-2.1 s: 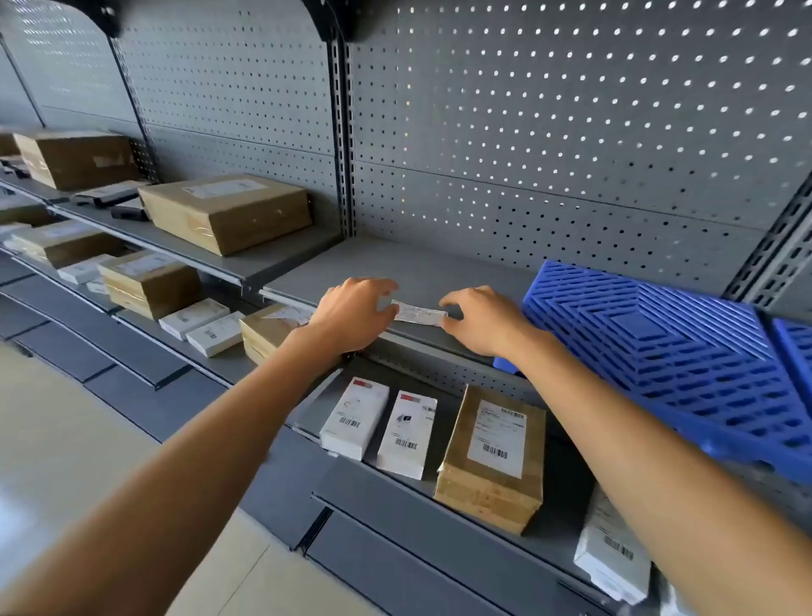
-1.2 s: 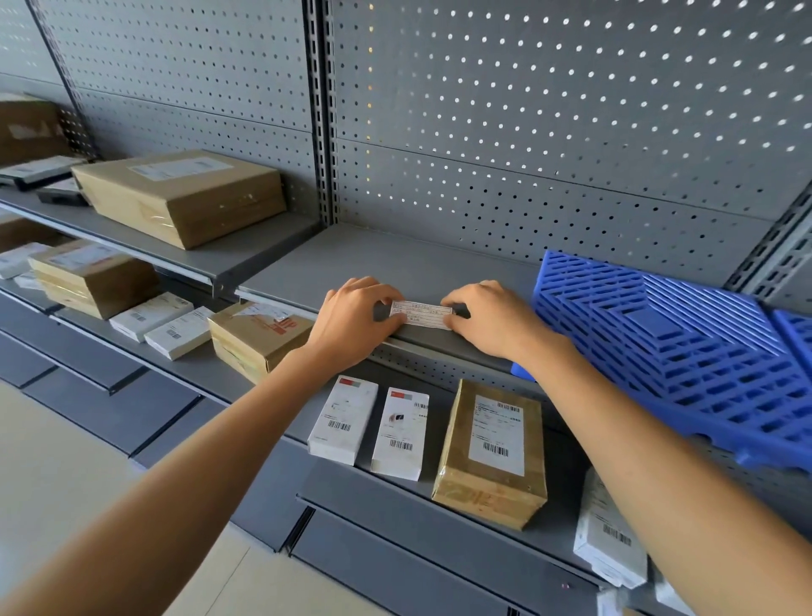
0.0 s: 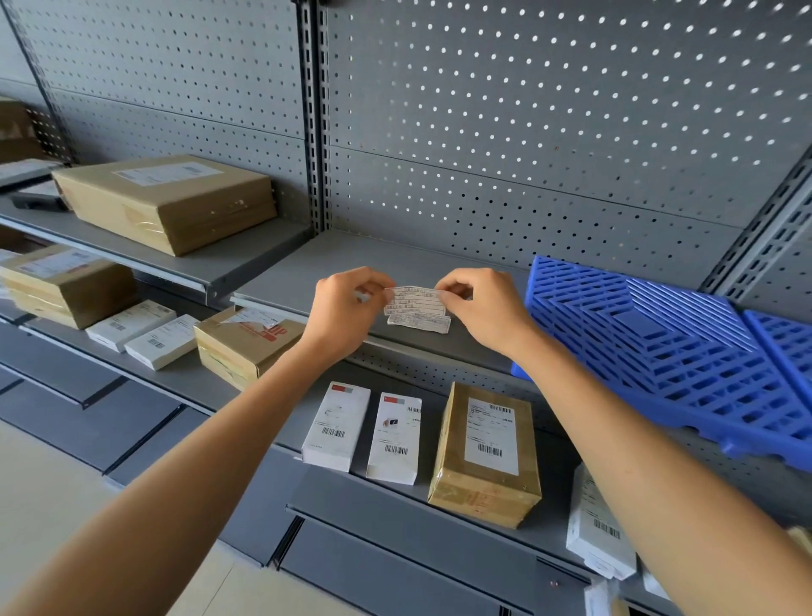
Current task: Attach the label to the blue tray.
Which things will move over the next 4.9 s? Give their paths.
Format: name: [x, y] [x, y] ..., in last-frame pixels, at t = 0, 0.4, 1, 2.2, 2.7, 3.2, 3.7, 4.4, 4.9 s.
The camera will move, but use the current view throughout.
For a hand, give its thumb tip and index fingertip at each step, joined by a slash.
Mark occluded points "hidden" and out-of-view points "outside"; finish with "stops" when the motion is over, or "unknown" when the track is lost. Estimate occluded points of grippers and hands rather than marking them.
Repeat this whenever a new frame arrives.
white paper label: [415, 302] [453, 296] [642, 340] [663, 386] [668, 387] [652, 382] stops
left hand: [388, 289]/[391, 283] [424, 284]/[428, 282] [596, 324]/[602, 320] [618, 365]/[627, 356] [620, 350]/[626, 357] [569, 326]/[569, 333] [415, 296]/[422, 300] [404, 309]/[404, 297] [409, 312]/[408, 300]
right hand: [442, 294]/[436, 293] [487, 288]/[478, 284] [690, 334]/[676, 325] [703, 386]/[692, 378] [723, 378]/[700, 366] [635, 344]/[621, 349] [472, 311]/[465, 311] [441, 316]/[443, 314] [440, 317]/[444, 306]

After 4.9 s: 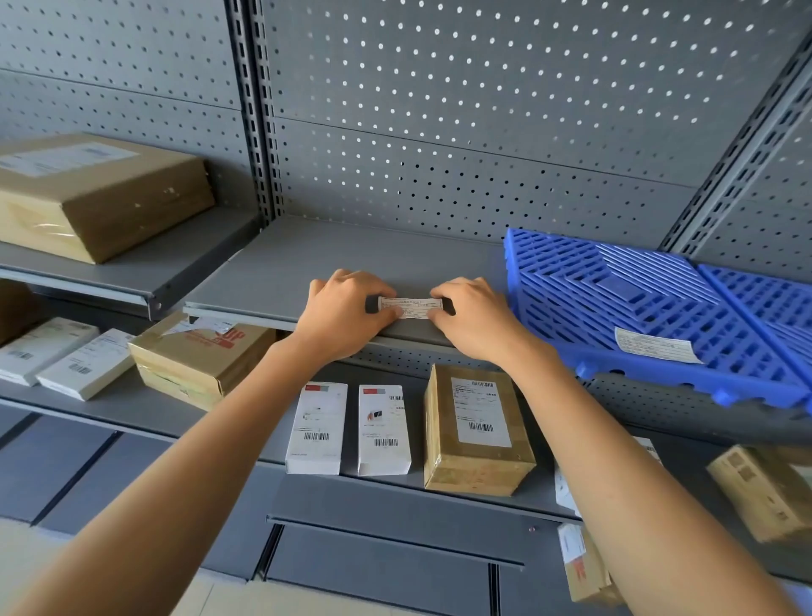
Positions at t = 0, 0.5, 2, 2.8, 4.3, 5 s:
white paper label: [411, 307] [411, 305] [436, 304] outside outside outside
left hand: [398, 302]/[393, 289] [399, 303]/[396, 287] [405, 289]/[406, 286] [795, 432]/[802, 435] outside outside
right hand: [432, 304]/[431, 291] [435, 302]/[434, 284] [480, 299]/[464, 289] outside outside outside

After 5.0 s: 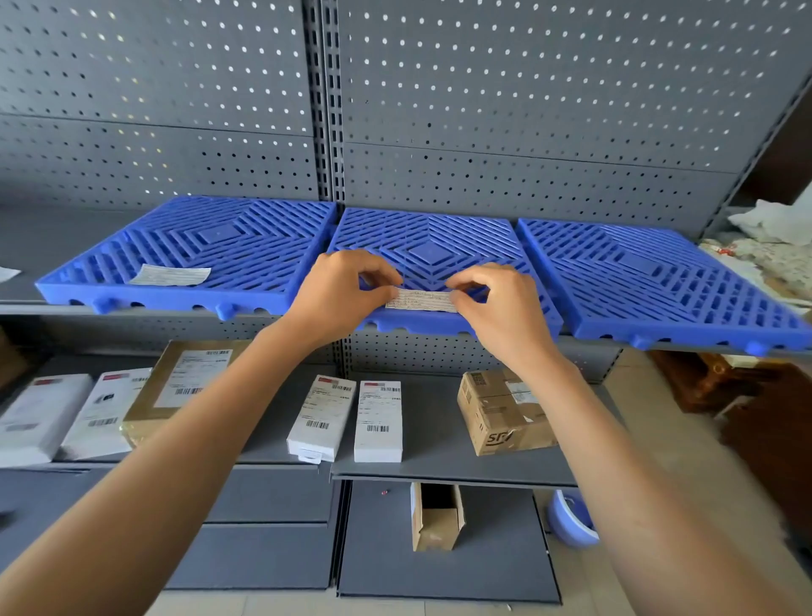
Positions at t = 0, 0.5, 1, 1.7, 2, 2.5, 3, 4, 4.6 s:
white paper label: [6, 273] [6, 273] [6, 273] [6, 273] [6, 273] outside outside outside [163, 233]
left hand: [392, 290]/[397, 284] [388, 275]/[391, 282] [272, 244]/[273, 246] outside outside outside outside outside [132, 223]/[137, 220]
right hand: [456, 294]/[447, 285] [459, 281]/[448, 276] [334, 245]/[327, 240] [18, 253]/[15, 248] outside outside/[34, 275] outside/[20, 281] [42, 214]/[33, 210] [197, 222]/[190, 213]

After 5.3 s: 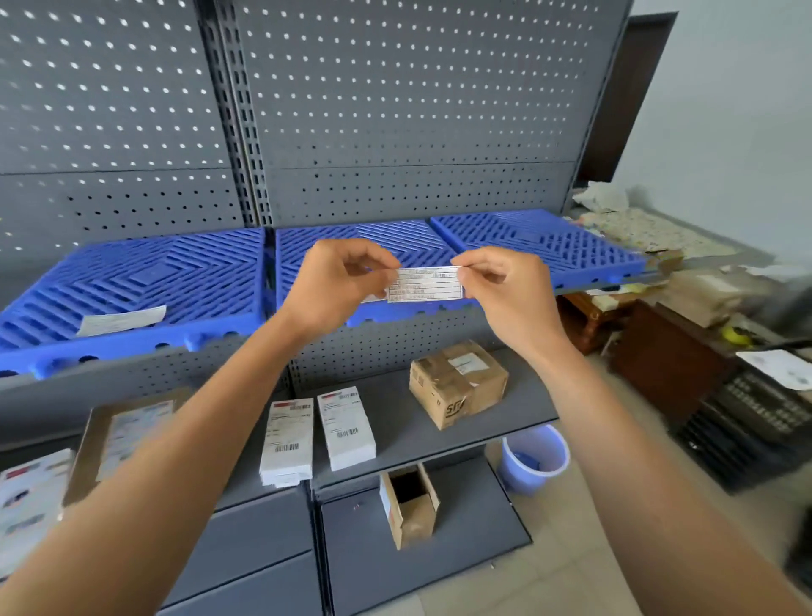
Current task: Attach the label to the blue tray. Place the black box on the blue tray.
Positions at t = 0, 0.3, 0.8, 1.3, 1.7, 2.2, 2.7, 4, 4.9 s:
white paper label: [424, 285] [536, 292] [582, 266] [582, 255] [582, 254] [586, 259] [590, 258] [604, 260] hidden
left hand: [392, 277]/[393, 273] [503, 283]/[505, 281] [552, 256]/[558, 254] [553, 248]/[557, 246] [549, 250]/[552, 248] [549, 258]/[552, 256] [545, 257]/[549, 255] [373, 327]/[353, 313] outside
right hand: [465, 272]/[454, 265] [573, 281]/[561, 275] [613, 262]/[601, 256] [604, 246]/[594, 242] [590, 247]/[582, 242] [587, 253]/[579, 247] [590, 251]/[579, 249] [413, 305]/[392, 296] outside

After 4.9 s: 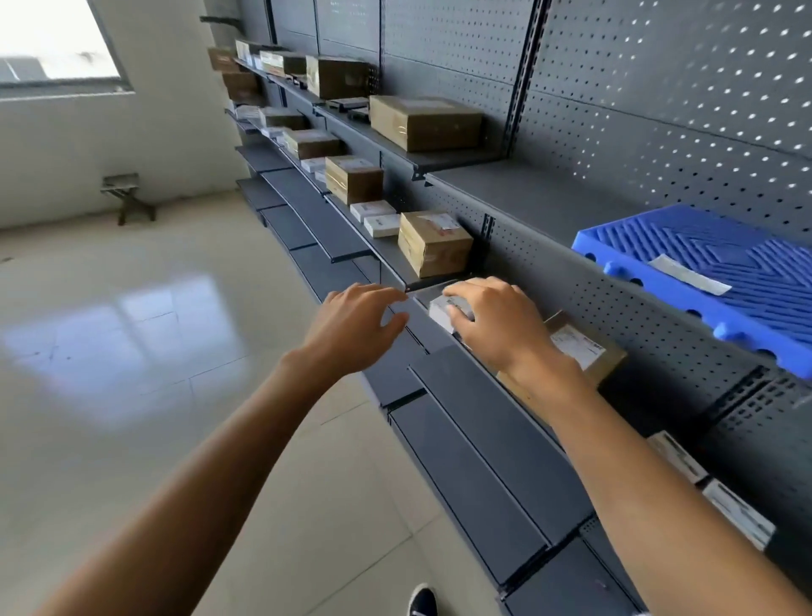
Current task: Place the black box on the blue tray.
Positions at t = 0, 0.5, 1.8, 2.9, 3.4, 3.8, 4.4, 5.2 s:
flat black box with shipping sticker: hidden hidden [351, 104] [351, 104] [351, 104] [352, 103] [339, 98] [323, 95]
flat black box with shipping sticker: hidden hidden [373, 112] [373, 112] [373, 112] [373, 112] [355, 111] [331, 105]
left hand: [408, 313]/[407, 295] [355, 248]/[350, 239] [261, 153]/[262, 150] [297, 105]/[302, 101] [343, 101]/[347, 93] [345, 107]/[352, 100] [326, 105]/[335, 98] [305, 108]/[315, 98]
right hand: [453, 302]/[448, 290] [385, 241]/[380, 231] [281, 156]/[282, 150] [311, 103]/[316, 99] [350, 106]/[358, 102] [349, 113]/[362, 109] [334, 113]/[341, 111] [299, 111]/[312, 104]

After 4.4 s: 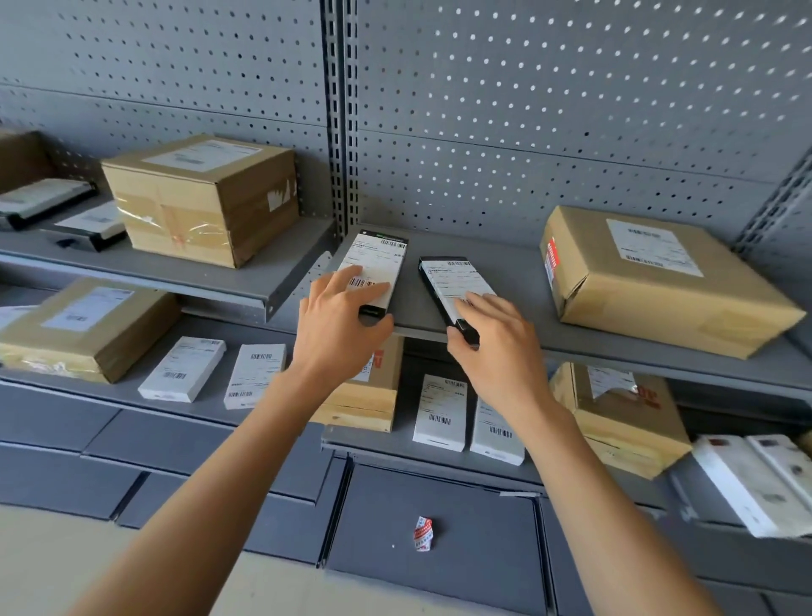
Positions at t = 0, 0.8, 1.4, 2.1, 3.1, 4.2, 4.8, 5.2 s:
flat black box with shipping sticker: [370, 271] [516, 329] outside outside outside outside outside outside
flat black box with shipping sticker: [459, 293] [685, 377] outside outside outside outside outside outside
left hand: [387, 312]/[384, 281] [526, 401]/[534, 358] outside outside outside outside outside outside
right hand: [457, 332]/[460, 315] [672, 466]/[689, 421] outside outside outside outside outside outside

